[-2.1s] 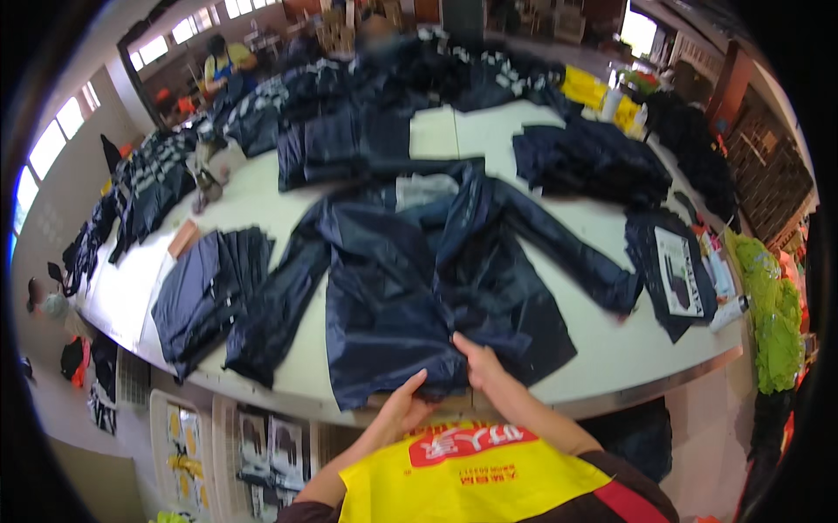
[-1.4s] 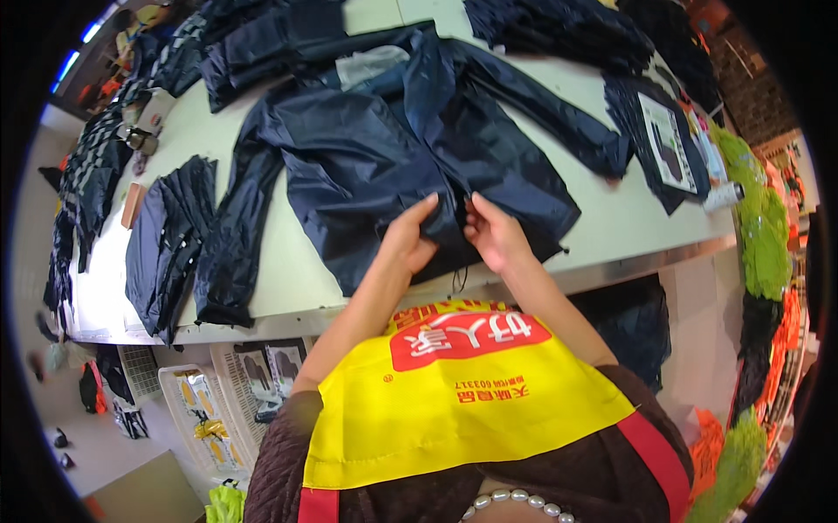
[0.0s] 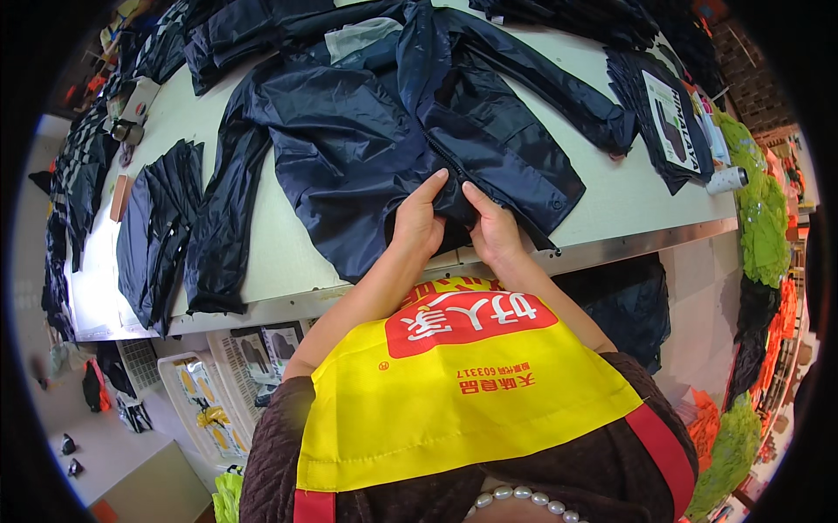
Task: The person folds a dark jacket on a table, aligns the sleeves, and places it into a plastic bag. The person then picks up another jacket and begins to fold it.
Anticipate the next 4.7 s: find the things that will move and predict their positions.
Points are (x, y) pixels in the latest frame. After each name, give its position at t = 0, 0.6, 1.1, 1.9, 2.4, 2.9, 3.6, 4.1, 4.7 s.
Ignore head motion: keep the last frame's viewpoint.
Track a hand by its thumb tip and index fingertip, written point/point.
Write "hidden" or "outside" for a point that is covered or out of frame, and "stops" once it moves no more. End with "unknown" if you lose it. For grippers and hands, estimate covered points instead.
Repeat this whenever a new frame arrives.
dark navy jacket: (406, 137) (412, 136) (414, 131) (409, 141) (405, 142) (408, 144) (409, 130) (398, 118) (394, 116)
left hand: (441, 173)/(443, 171) (448, 188)/(455, 190) (437, 190)/(445, 191) (421, 194)/(430, 196) (422, 196)/(428, 199) (440, 189)/(445, 195) (435, 142)/(447, 147) (419, 118)/(432, 121) (422, 121)/(436, 119)
right hand: (466, 188)/(461, 179) (466, 196)/(453, 203) (462, 206)/(465, 201) (448, 200)/(447, 192) (442, 200)/(441, 192) (449, 206)/(447, 201) (429, 279)/(428, 261) (494, 175)/(482, 196) (449, 194)/(455, 176)

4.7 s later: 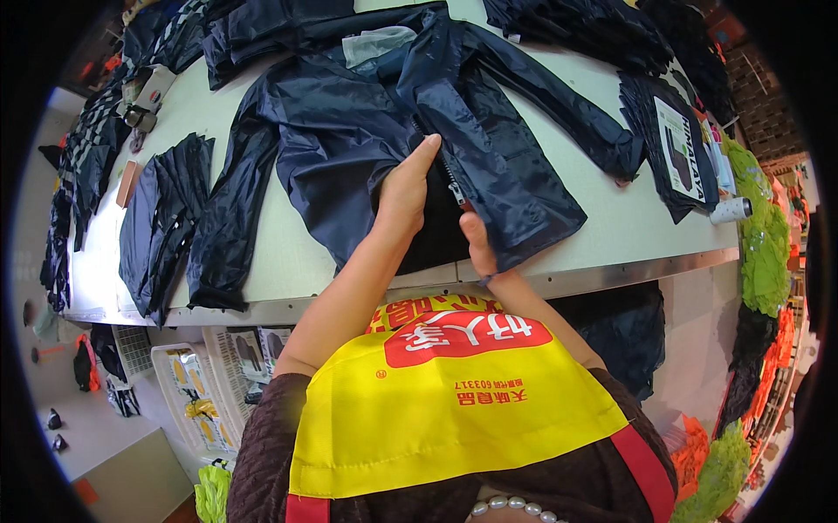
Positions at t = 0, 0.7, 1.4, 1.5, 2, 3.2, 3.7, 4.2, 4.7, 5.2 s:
dark navy jacket: (406, 131) (402, 133) (401, 140) (402, 138) (410, 145) (346, 134) (375, 195) (391, 194) (363, 188) (369, 189)
left hand: (433, 138)/(447, 137) (419, 173)/(430, 166) (438, 189)/(447, 192) (442, 191)/(452, 194) (443, 202)/(451, 208) (241, 213)/(228, 212) (253, 242)/(251, 232) (257, 265)/(259, 266) (266, 252)/(267, 245) (257, 245)/(261, 230)
right hand: (454, 213)/(461, 195) (473, 195)/(469, 201) (464, 198)/(457, 205) (464, 198)/(457, 205) (453, 268)/(454, 259) (623, 141)/(616, 114) (530, 150)/(535, 131) (572, 96)/(576, 89) (362, 249)/(346, 235) (319, 234)/(323, 233)

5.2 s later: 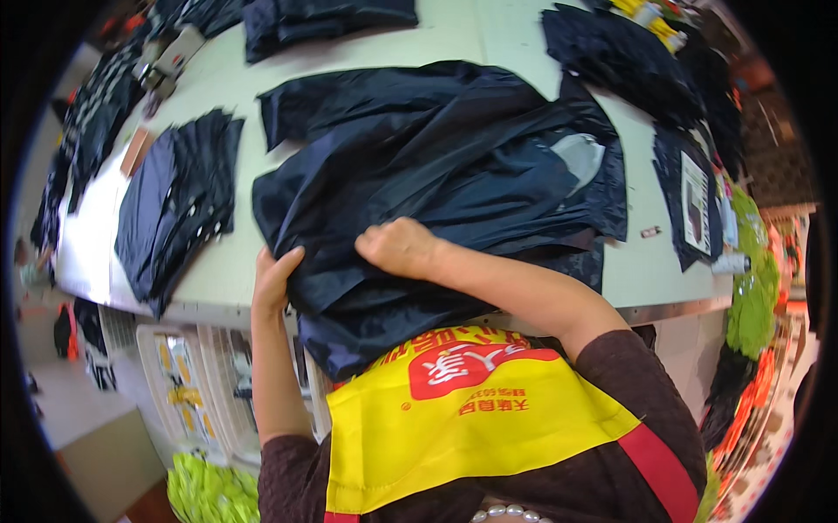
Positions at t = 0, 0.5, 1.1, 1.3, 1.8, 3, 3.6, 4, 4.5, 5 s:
dark navy jacket: (432, 209) (450, 191) (440, 194) (425, 214) (443, 201) (396, 207) (390, 198) (377, 196) (371, 206) (382, 191)
left hand: (301, 249)/(302, 230) (282, 246)/(314, 228) (272, 255)/(268, 243) (268, 247)/(251, 237) (463, 192)/(455, 181) (462, 184)/(449, 179) (251, 166)/(233, 175) (226, 162)/(222, 165) (259, 233)/(259, 232) (263, 230)/(256, 232)
right hand: (371, 247)/(375, 246) (360, 251)/(375, 246) (488, 181)/(488, 178) (610, 163)/(615, 165) (536, 164)/(528, 158) (540, 167)/(545, 163) (425, 186)/(423, 170) (379, 196)/(374, 185) (377, 191)/(379, 187) (378, 197)/(382, 191)

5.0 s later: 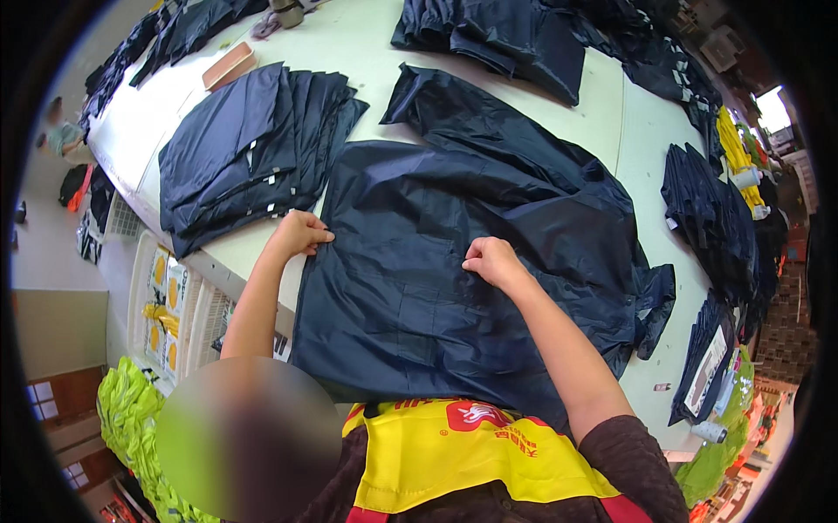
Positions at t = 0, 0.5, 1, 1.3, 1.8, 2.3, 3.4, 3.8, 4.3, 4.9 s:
dark navy jacket: (471, 261) (485, 271) (512, 273) (527, 281) (500, 289) (415, 411) (557, 264) (552, 276) (533, 275) (556, 274)
left hand: (332, 237)/(323, 233) (321, 222)/(297, 227) (448, 278)/(431, 281) (597, 401)/(598, 371) (528, 418)/(546, 400) outside (703, 248)/(722, 219) (461, 311)/(443, 269) (403, 273)/(385, 242) (426, 234)/(418, 208)
right hand: (466, 265)/(471, 260) (454, 256)/(466, 244) (632, 367)/(645, 362) (650, 362)/(664, 357) (621, 358)/(624, 332) (523, 317)/(531, 294) (614, 401)/(609, 392) (602, 379)/(618, 370) (640, 374)/(653, 369) (668, 311)/(685, 303)

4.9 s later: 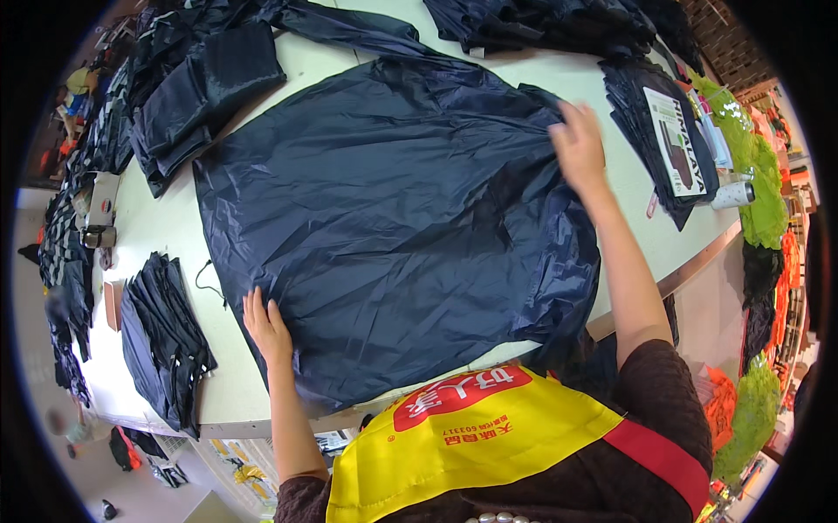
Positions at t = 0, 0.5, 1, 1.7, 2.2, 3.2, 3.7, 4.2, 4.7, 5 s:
dark navy jacket: (399, 222) (386, 199) (401, 218) (408, 216) (400, 212) (377, 224) (387, 226) (372, 226) (359, 216) (362, 215)
left hand: (274, 304)/(256, 291) (288, 307)/(256, 289) (320, 352)/(284, 335) (510, 304)/(517, 285) (521, 308)/(521, 269) (275, 363)/(257, 360) (250, 359)/(254, 358) (288, 303)/(270, 299) (244, 349)/(262, 338) (263, 364)/(270, 361)
right hand: (556, 134)/(567, 107) (517, 199)/(536, 155) (568, 326)/(570, 313) (572, 273)/(573, 280) (545, 355)/(586, 340) (506, 304)/(514, 275) (513, 316)/(500, 291) (541, 221)/(540, 193) (534, 228)/(544, 212) (501, 282)/(505, 236)

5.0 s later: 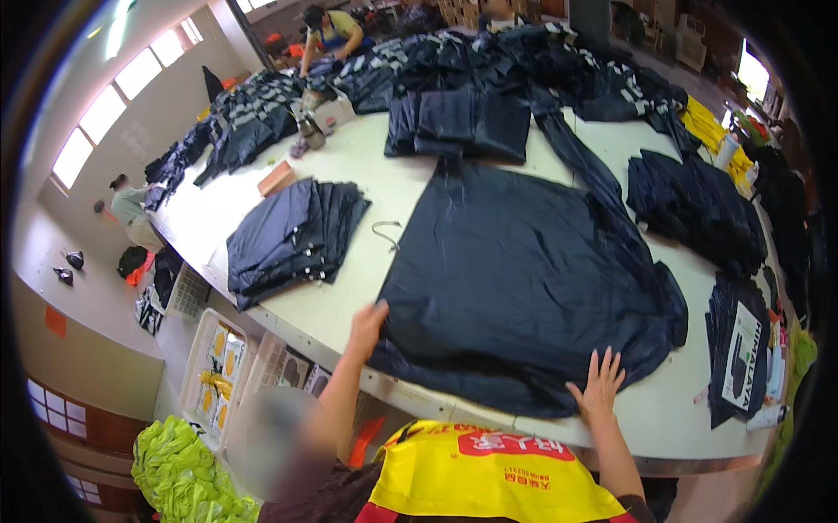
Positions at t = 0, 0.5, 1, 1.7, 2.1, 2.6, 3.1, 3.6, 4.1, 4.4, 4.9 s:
dark navy jacket: (517, 281) (513, 295) (515, 296) (507, 327) (508, 327) (521, 315) (505, 326) (527, 332) (524, 328) (524, 326) (516, 321)
left hand: (379, 309)/(382, 313) (375, 347)/(370, 323) (361, 351)/(371, 336) (380, 328)/(372, 317) (419, 366)/(413, 335) (505, 287)/(502, 271) (541, 282)/(534, 249) (432, 249)/(445, 249) (440, 321)/(457, 301) (368, 260)/(365, 251) (379, 269)/(378, 277)
right hand: (569, 387)/(593, 353) (589, 414)/(593, 379) (572, 408)/(576, 384) (588, 392)/(599, 387) (536, 419)/(552, 386) (564, 269)/(571, 254) (595, 184)/(592, 186) (533, 305)/(535, 284) (623, 323)/(623, 301) (637, 323)/(632, 308) (637, 332)/(634, 320)

